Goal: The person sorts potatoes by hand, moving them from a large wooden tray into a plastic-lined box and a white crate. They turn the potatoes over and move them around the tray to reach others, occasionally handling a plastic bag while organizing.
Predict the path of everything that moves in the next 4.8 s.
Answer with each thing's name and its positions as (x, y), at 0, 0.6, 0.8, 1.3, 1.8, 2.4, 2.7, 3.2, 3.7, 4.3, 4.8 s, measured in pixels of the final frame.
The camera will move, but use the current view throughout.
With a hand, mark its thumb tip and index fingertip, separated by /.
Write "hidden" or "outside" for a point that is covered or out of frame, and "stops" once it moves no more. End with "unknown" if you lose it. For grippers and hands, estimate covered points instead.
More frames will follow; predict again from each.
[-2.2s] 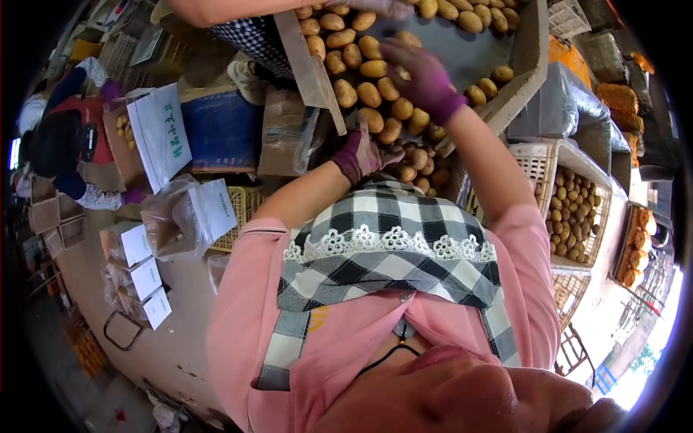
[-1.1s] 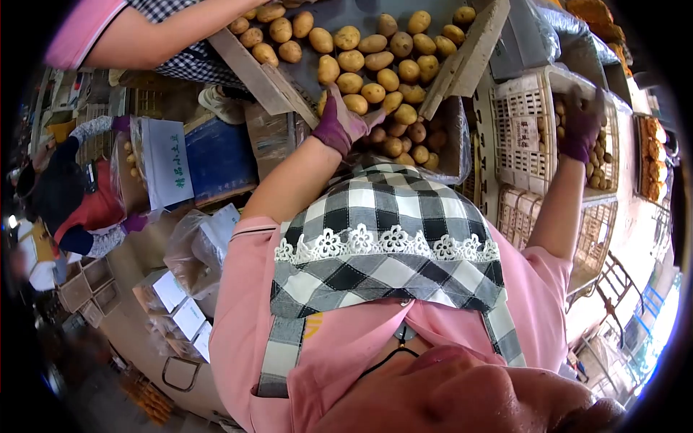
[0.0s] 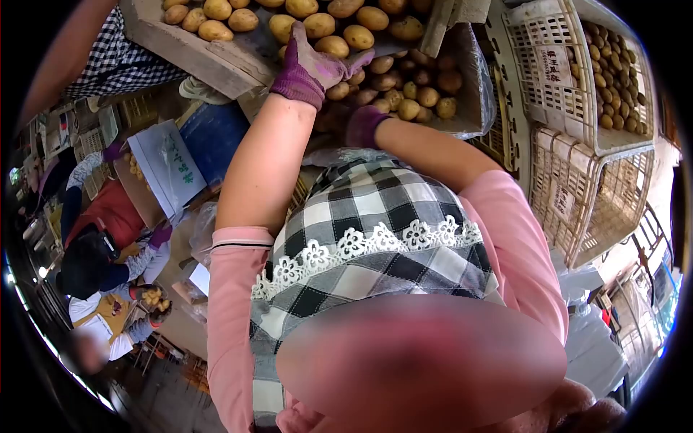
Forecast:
white cardboard box with clear plastic liner: hidden hidden hidden (407, 273) (401, 245) (369, 247) (322, 193) (327, 165) (330, 145) (346, 72) (409, 70)
left hand: (296, 25)/(337, 44) (291, 96)/(323, 79) (299, 252)/(297, 232) (428, 270)/(426, 280) (353, 241)/(359, 227) (373, 251)/(369, 244) (373, 245)/(368, 241) (354, 229)/(350, 226) (326, 228)/(323, 223) (313, 114)/(315, 111) (353, 105)/(359, 83)
right hand: (338, 131)/(329, 121) (316, 52)/(304, 26) (318, 67)/(296, 46) outside outside outside (398, 8)/outside (366, 25)/outside (362, 30)/outside (386, 20)/outside outside

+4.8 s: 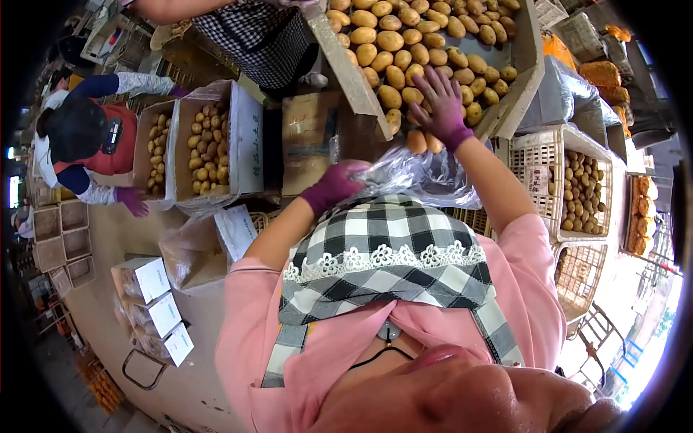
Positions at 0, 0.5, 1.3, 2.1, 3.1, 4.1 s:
white cardboard box with clear plastic liner: (403, 165) (424, 168) stops
left hand: (365, 183)/(371, 169) (372, 158)/(376, 163) (368, 135)/(392, 139) (369, 134)/(389, 145) (374, 131)/(395, 147) (374, 129)/(396, 142)
right hand: (411, 106)/(412, 78) (454, 74)/(459, 60) (375, 142)/(371, 132) (389, 100)/(391, 71) (426, 96)/(426, 79) (559, 130)/(564, 115)

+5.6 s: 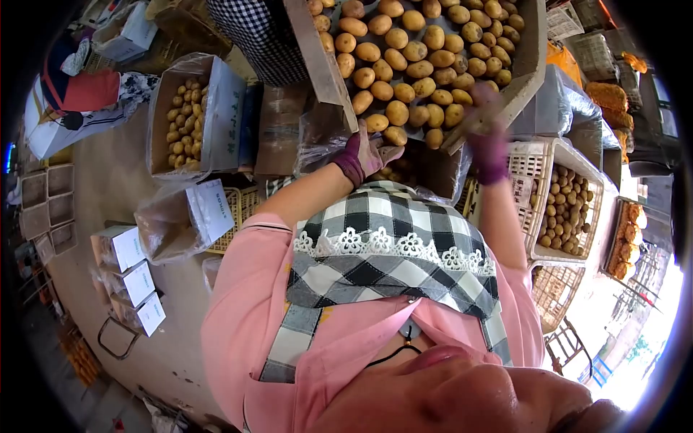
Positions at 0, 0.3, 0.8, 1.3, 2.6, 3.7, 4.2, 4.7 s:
left hand: (363, 118)/(387, 129) (356, 128)/(374, 133) (357, 111)/(390, 135) (352, 119)/(382, 128) (351, 117)/(375, 121) (355, 108)/(387, 118) (354, 110)/(383, 124) (376, 129)/(389, 135)
right hand: (472, 116)/(477, 96) (364, 120)/(355, 107) (561, 149)/(581, 150) (379, 146)/(372, 118) (360, 123)/(364, 92) (379, 137)/(378, 110) (374, 133)/(385, 102) (406, 121)/(404, 98)

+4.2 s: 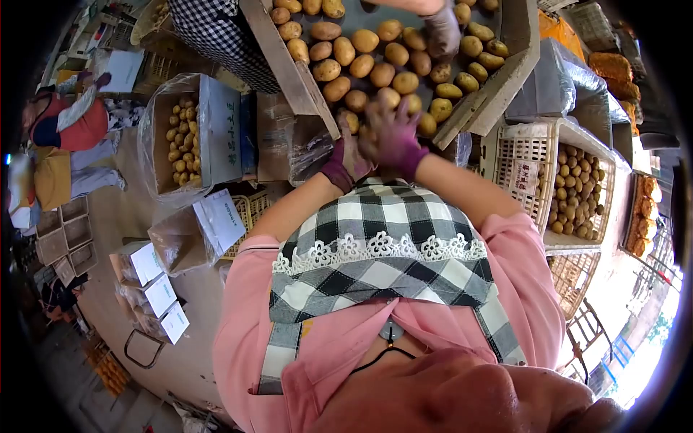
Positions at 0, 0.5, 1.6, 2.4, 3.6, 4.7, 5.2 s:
left hand: (341, 114)/(375, 123) (366, 131)/(382, 134) (358, 107)/(386, 131) (360, 132)/(364, 131) (344, 112)/(381, 125) (343, 119)/(364, 129) (345, 117)/(370, 127)
right hand: (364, 135)/(372, 101) (395, 119)/(390, 95) (432, 86)/(427, 68) (431, 15)/outside (449, 35)/(456, 22) (384, 49)/(415, 28) (393, 89)/(397, 59)

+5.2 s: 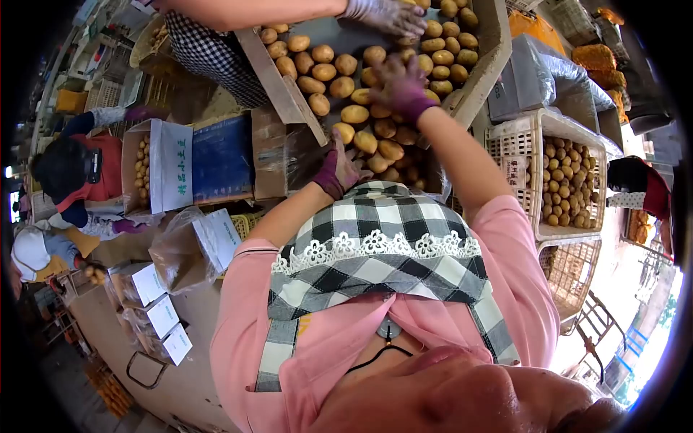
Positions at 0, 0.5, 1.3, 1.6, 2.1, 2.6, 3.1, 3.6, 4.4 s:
left hand: (330, 127)/(357, 137) (334, 127)/(356, 137) (328, 122)/(362, 132) (341, 121)/(364, 136) (338, 123)/(352, 131) (328, 115)/(359, 127) (320, 117)/(352, 127) (325, 118)/(354, 131) (329, 114)/(369, 136)
right hand: (374, 97)/(376, 69) (378, 62)/(405, 40) (383, 114)/(383, 98) (549, 131)/(561, 122) (366, 104)/(376, 73) (344, 100)/(353, 69) (403, 84)/(402, 75) (366, 136)/(360, 115) (356, 51)/(368, 27)

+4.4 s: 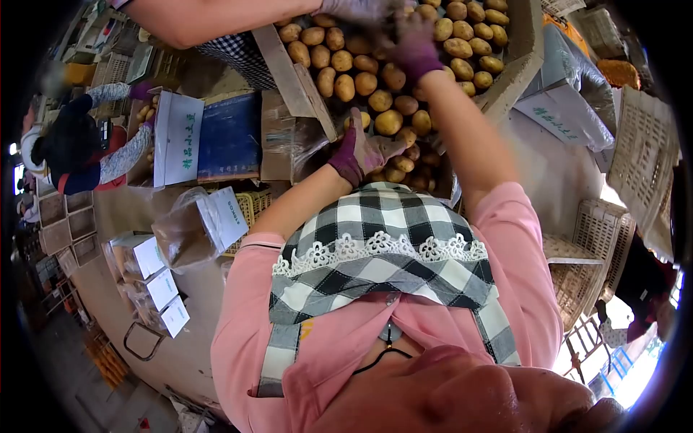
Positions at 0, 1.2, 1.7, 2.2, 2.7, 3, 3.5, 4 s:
empty white plastic crate: (641, 157) (641, 157) (558, 204) (575, 215) stops
plastic-lined white box with green lettering: (565, 97) (565, 97) (565, 97) (580, 86) (566, 123) (564, 131) (556, 134) (556, 134)
left hand: (348, 106)/(389, 131) (347, 99)/(385, 121) (351, 98)/(385, 120) (333, 103)/(366, 133) (328, 105)/(366, 136) (335, 101)/(369, 133) (337, 104)/(374, 133) (359, 125)/(367, 131)
right hand: (384, 38)/(401, 13) (541, 161)/(572, 156) (538, 214)/(550, 217) (584, 89)/(598, 67) (555, 134)/(561, 141) (561, 143)/(568, 150) (548, 145)/(574, 135) (379, 102)/(383, 70)

